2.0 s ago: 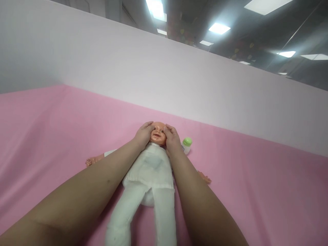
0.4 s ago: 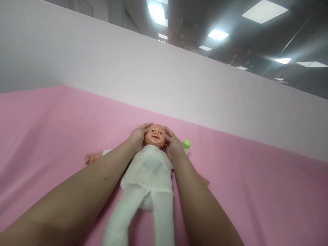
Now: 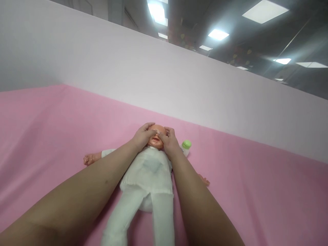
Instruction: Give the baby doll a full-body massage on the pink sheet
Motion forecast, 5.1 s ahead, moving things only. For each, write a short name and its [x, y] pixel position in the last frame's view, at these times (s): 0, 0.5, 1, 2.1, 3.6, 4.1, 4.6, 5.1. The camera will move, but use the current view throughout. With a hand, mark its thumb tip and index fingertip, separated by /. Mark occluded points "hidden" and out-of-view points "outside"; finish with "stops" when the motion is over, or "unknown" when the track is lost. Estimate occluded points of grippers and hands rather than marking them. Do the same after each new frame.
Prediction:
left hand: [157, 132]/[155, 125] [156, 130]/[156, 126] [152, 129]/[153, 124] [153, 128]/[154, 124] [147, 131]/[149, 130] [155, 142]/[154, 134] [156, 140]/[154, 134] [149, 133]/[152, 135]
right hand: [158, 133]/[164, 128] [163, 130]/[164, 129] [164, 133]/[164, 127] [164, 131]/[165, 128] [166, 137]/[164, 133] [157, 142]/[167, 132] [157, 141]/[168, 132] [167, 137]/[166, 133]

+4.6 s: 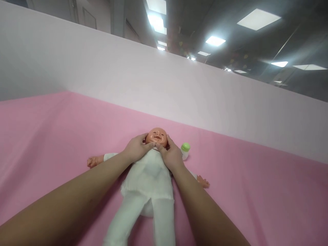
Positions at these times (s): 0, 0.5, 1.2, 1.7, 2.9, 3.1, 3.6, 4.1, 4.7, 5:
left hand: [155, 144]/[154, 137] [149, 136]/[152, 139] [155, 142]/[154, 140] [150, 135]/[152, 140] [151, 138]/[153, 139] [156, 144]/[154, 140] [153, 141]/[153, 139] [150, 137]/[153, 140] [154, 142]/[153, 139] [152, 139]/[154, 138]
right hand: [157, 145]/[167, 135] [166, 141]/[166, 136] [159, 144]/[167, 136] [167, 141]/[166, 136] [163, 141]/[164, 137] [155, 145]/[165, 138] [159, 144]/[166, 137] [166, 141]/[164, 138] [159, 144]/[165, 138] [165, 142]/[164, 138]

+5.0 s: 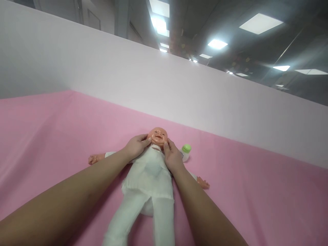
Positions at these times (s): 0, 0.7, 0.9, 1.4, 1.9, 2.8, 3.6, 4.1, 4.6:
left hand: [153, 139]/[155, 138] [157, 144]/[153, 140] [155, 142]/[153, 138] [153, 139]/[152, 139] [153, 140]/[152, 138] [182, 139]/[180, 145] [165, 133]/[172, 139] [146, 119]/[159, 124] [156, 126]/[167, 134]
right hand: [166, 142]/[166, 138] [158, 145]/[165, 141] [162, 145]/[166, 140] [166, 143]/[166, 140] [161, 145]/[165, 144] [189, 155]/[184, 143] [181, 151]/[181, 137] [140, 170]/[149, 140] [149, 165]/[156, 137]

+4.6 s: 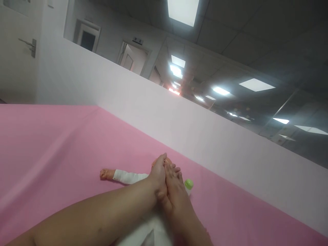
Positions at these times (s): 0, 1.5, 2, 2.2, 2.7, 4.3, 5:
baby doll in white outfit: [146, 226] [146, 226] [146, 226] [146, 226] [146, 226] [152, 204] [151, 204]
left hand: [166, 154]/[174, 164] [166, 155]/[177, 165] [156, 147]/[166, 154] [156, 146]/[167, 153] unknown
right hand: [157, 190]/[165, 165] [148, 196]/[163, 166] [147, 195]/[155, 173] [144, 200]/[154, 172] [143, 197]/[159, 169] [166, 197]/[166, 184] [178, 213]/[170, 205]

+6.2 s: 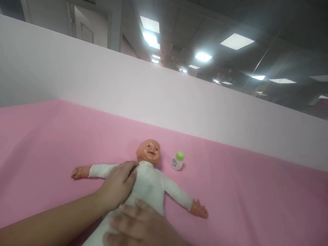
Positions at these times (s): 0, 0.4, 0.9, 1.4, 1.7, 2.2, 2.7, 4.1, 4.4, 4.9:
baby doll in white outfit: [143, 192] [135, 200] [148, 196] [146, 193] [149, 194] [135, 196] [135, 199] [148, 198] [145, 197] [144, 194]
left hand: [137, 171]/[140, 167] [136, 170]/[140, 167] [141, 181]/[143, 167] outside/[170, 199] [149, 199]/[155, 172] [139, 170]/[144, 167] [140, 170]/[146, 167] [150, 207]/[158, 175] [144, 177]/[145, 167] [143, 174]/[145, 175]
right hand: outside/[101, 243] [132, 244]/[132, 190] [165, 179]/[161, 178] [165, 184]/[160, 175] [166, 185]/[161, 173] [150, 214]/[138, 195] [135, 242]/[136, 191] [163, 180]/[160, 181] [164, 181]/[161, 172] outside/[114, 223]

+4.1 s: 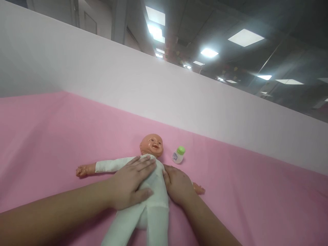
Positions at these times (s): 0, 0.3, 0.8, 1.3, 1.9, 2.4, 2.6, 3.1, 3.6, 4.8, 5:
baby doll in white outfit: [150, 186] [147, 185] [146, 182] [145, 184] stops
left hand: [151, 193]/[159, 166] [146, 167]/[147, 159] [145, 164]/[147, 166] [145, 162]/[145, 163] [114, 160]/[110, 154] [115, 148]/[108, 141] [111, 142]/[108, 139] [111, 145]/[109, 144] [108, 143]/[107, 145] [109, 146]/[109, 144] [109, 148]/[110, 143]
right hand: [163, 171]/[160, 172] [164, 172]/[162, 165] outside/[120, 204] [155, 179]/[157, 161] [186, 186]/[185, 174] [192, 177]/[194, 174] [197, 168]/[196, 167] [192, 173]/[191, 171] [192, 167]/[191, 171] [193, 170]/[191, 169] [193, 172]/[191, 167]

